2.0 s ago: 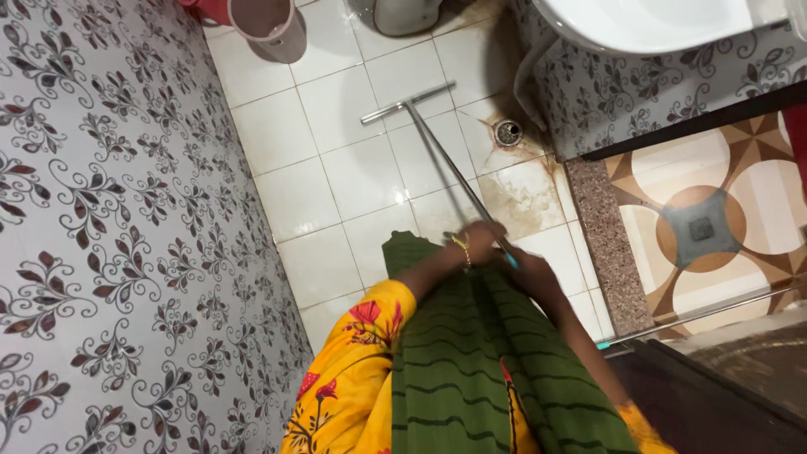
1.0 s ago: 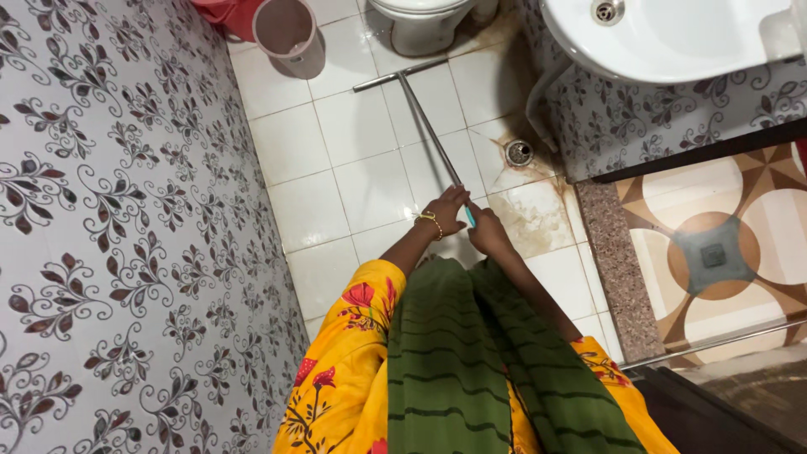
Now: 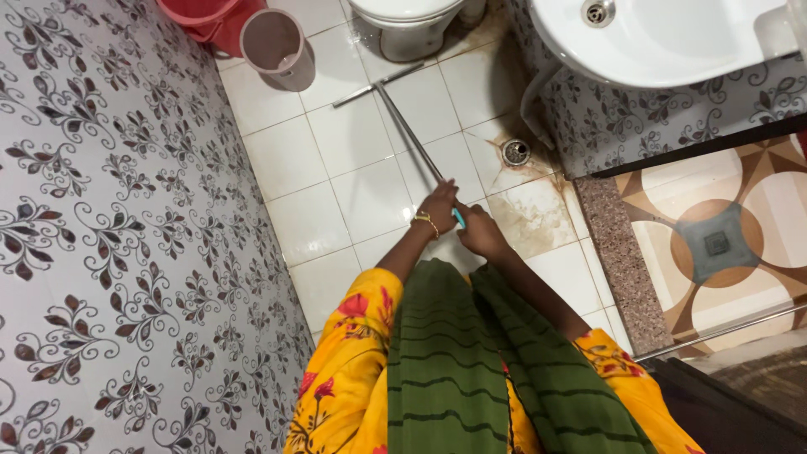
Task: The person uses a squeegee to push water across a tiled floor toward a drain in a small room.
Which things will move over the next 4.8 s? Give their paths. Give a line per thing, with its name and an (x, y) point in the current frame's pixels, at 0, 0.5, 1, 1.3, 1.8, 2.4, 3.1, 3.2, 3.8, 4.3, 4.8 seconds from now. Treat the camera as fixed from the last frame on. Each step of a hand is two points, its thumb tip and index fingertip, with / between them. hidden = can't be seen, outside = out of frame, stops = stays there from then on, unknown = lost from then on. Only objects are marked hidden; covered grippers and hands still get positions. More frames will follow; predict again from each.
long-handled metal floor squeegee with turquoise grip: (414, 141) (457, 225) (392, 181) (384, 179) (448, 238) (419, 218) (529, 276) (508, 239) (462, 202) (486, 225) (418, 143)
left hand: (456, 219)/(458, 191) (521, 292)/(510, 274) (443, 247)/(441, 230) (437, 241)/(436, 225) (531, 300)/(529, 291) (487, 275)/(486, 265) (601, 354)/(602, 343) (575, 321)/(574, 311) (533, 290)/(527, 276) (549, 296)/(547, 289) (463, 218)/(466, 205)
right hand: (462, 232)/(455, 202) (538, 313)/(528, 286) (448, 269)/(438, 239) (451, 269)/(437, 242) (544, 325)/(541, 301) (507, 308)/(496, 281) (628, 383)/(632, 361) (592, 351)/(595, 328) (549, 301)/(546, 285) (562, 307)/(578, 296) (475, 246)/(475, 224)

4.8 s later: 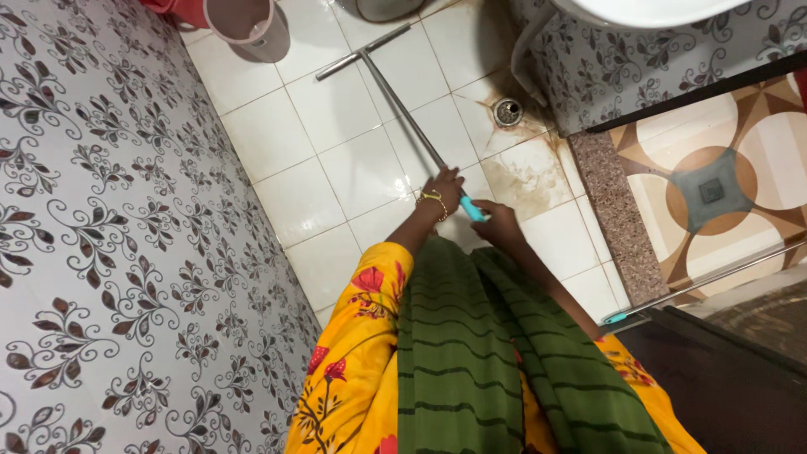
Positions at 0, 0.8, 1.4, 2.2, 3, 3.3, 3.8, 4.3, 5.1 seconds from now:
long-handled metal floor squeegee with turquoise grip: (411, 122) (486, 211) (387, 151) (459, 258) (498, 257) (468, 212) (421, 130) (468, 205) (457, 185)
left hand: (462, 198)/(464, 183) (557, 265)/(552, 253) (440, 221)/(440, 203) (530, 316)/(526, 304) (573, 353)/(568, 334) (525, 305)/(526, 291) (467, 223)/(467, 200) (536, 288)/(539, 276) (516, 261)/(517, 244)
right hand: (477, 227)/(475, 204) (582, 264)/(590, 251) (461, 256)/(452, 231) (555, 343)/(552, 321) (598, 380)/(602, 358) (540, 330)/(548, 308) (472, 232)/(473, 210) (548, 285)/(562, 277) (522, 263)/(529, 246)

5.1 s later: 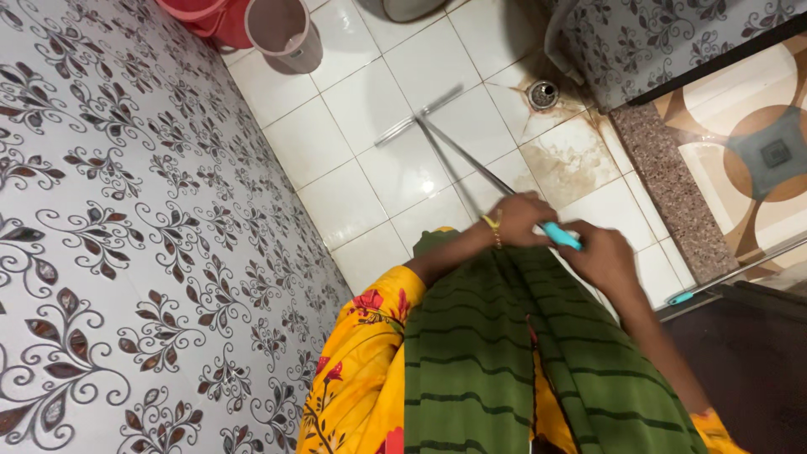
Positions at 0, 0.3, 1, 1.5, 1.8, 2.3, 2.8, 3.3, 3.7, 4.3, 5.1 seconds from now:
long-handled metal floor squeegee with turquoise grip: (480, 170) (487, 186) (451, 155) (483, 186) (418, 115) (484, 178) (481, 184) (431, 118) (520, 197) (467, 92) (539, 143)
left hand: (547, 241)/(547, 224) (561, 256)/(567, 238) (523, 244)/(516, 222) (560, 265)/(567, 245) (482, 195)/(483, 168) (553, 237)/(561, 223) (547, 255)/(552, 247) (494, 195)/(488, 165) (584, 281)/(584, 254) (504, 178)/(515, 162) (615, 202)/(612, 182)
right hand: (554, 242)/(560, 225) (574, 245)/(578, 236) (534, 242)/(529, 221) (560, 249)/(576, 244) (478, 194)/(483, 172) (580, 248)/(589, 226) (573, 259)/(580, 254) (502, 205)/(499, 185) (589, 277)/(609, 265) (511, 209)/(517, 180) (636, 217)/(633, 191)

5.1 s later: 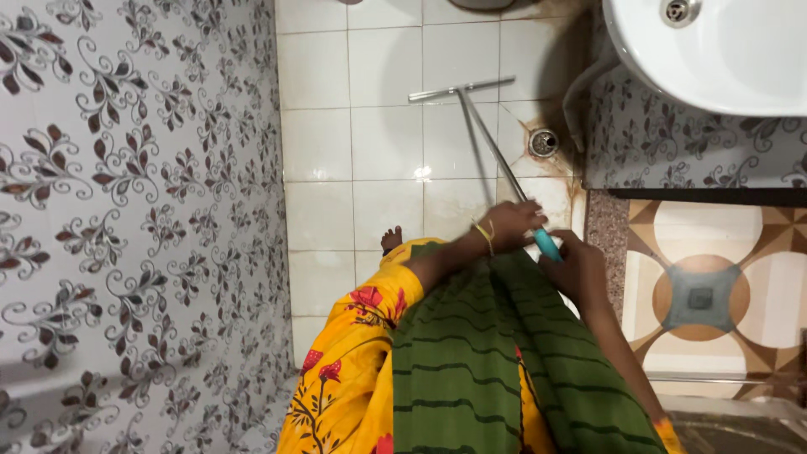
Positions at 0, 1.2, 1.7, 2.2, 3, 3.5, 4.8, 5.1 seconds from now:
long-handled metal floor squeegee with turquoise grip: (497, 154) (462, 146) (446, 169) (448, 138) (439, 177) (460, 146) (429, 197) (410, 194)
left hand: (536, 239)/(542, 221) (464, 239)/(471, 203) (439, 253)/(435, 221) (439, 236)/(436, 214) (442, 246)/(428, 253) (449, 251)/(451, 241) (446, 292)/(435, 283) (428, 294)/(420, 284)
right hand: (540, 257)/(550, 234) (459, 246)/(463, 229) (442, 245)/(438, 223) (437, 228)/(428, 205) (430, 243)/(420, 229) (458, 230)/(444, 215) (432, 263)/(432, 252) (418, 261)/(418, 250)

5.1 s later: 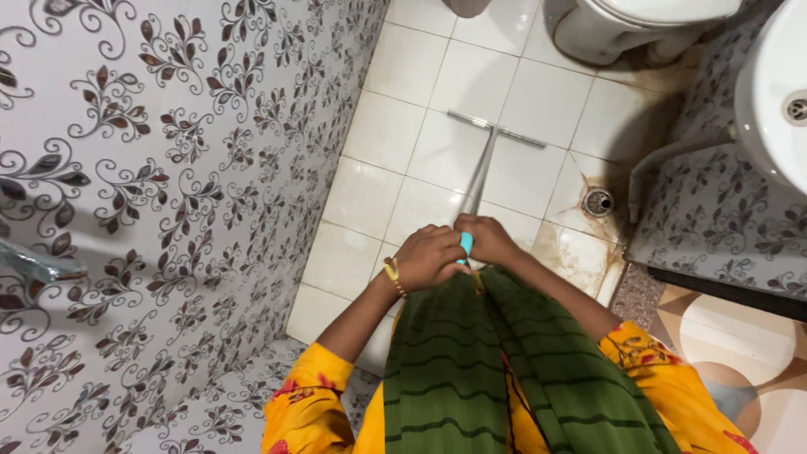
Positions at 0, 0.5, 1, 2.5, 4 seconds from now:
long-handled metal floor squeegee with turquoise grip: (482, 178) (499, 133) (499, 192) (535, 125) (486, 156)
left hand: (463, 271)/(460, 259) (492, 244)/(489, 231) (513, 254)/(497, 259) (508, 233)/(520, 214) (509, 234)/(516, 215)
right hand: (456, 244)/(461, 235) (490, 228)/(481, 209) (472, 251)/(474, 242) (498, 217)/(498, 201) (489, 245)/(483, 241)

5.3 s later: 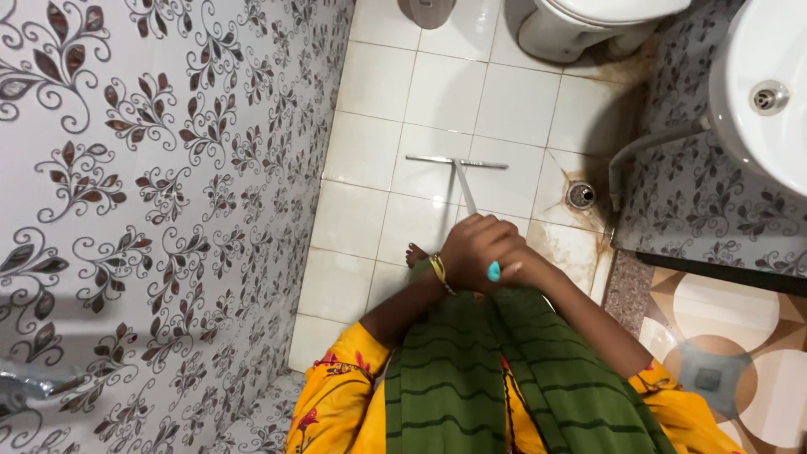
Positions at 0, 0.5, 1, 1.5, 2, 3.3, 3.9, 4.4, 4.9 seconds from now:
long-handled metal floor squeegee with turquoise grip: (469, 199) (473, 148) (489, 177) (504, 165) (515, 163) (481, 210) (461, 131) (463, 197) (489, 167)
left hand: (518, 264)/(517, 242) (497, 236)/(506, 216) (506, 262)/(517, 239) (512, 263)/(523, 241) (533, 229)/(545, 211) (508, 279)/(509, 252) (480, 206)/(488, 185) (477, 270)/(481, 241) (489, 259)/(494, 235)
right hand: (489, 266)/(482, 258) (479, 241)/(469, 225) (483, 260)/(475, 242) (493, 263)/(481, 248) (512, 234)/(502, 215) (481, 286)/(462, 267) (464, 212)/(453, 198) (453, 267)/(444, 248) (476, 260)/(466, 253)

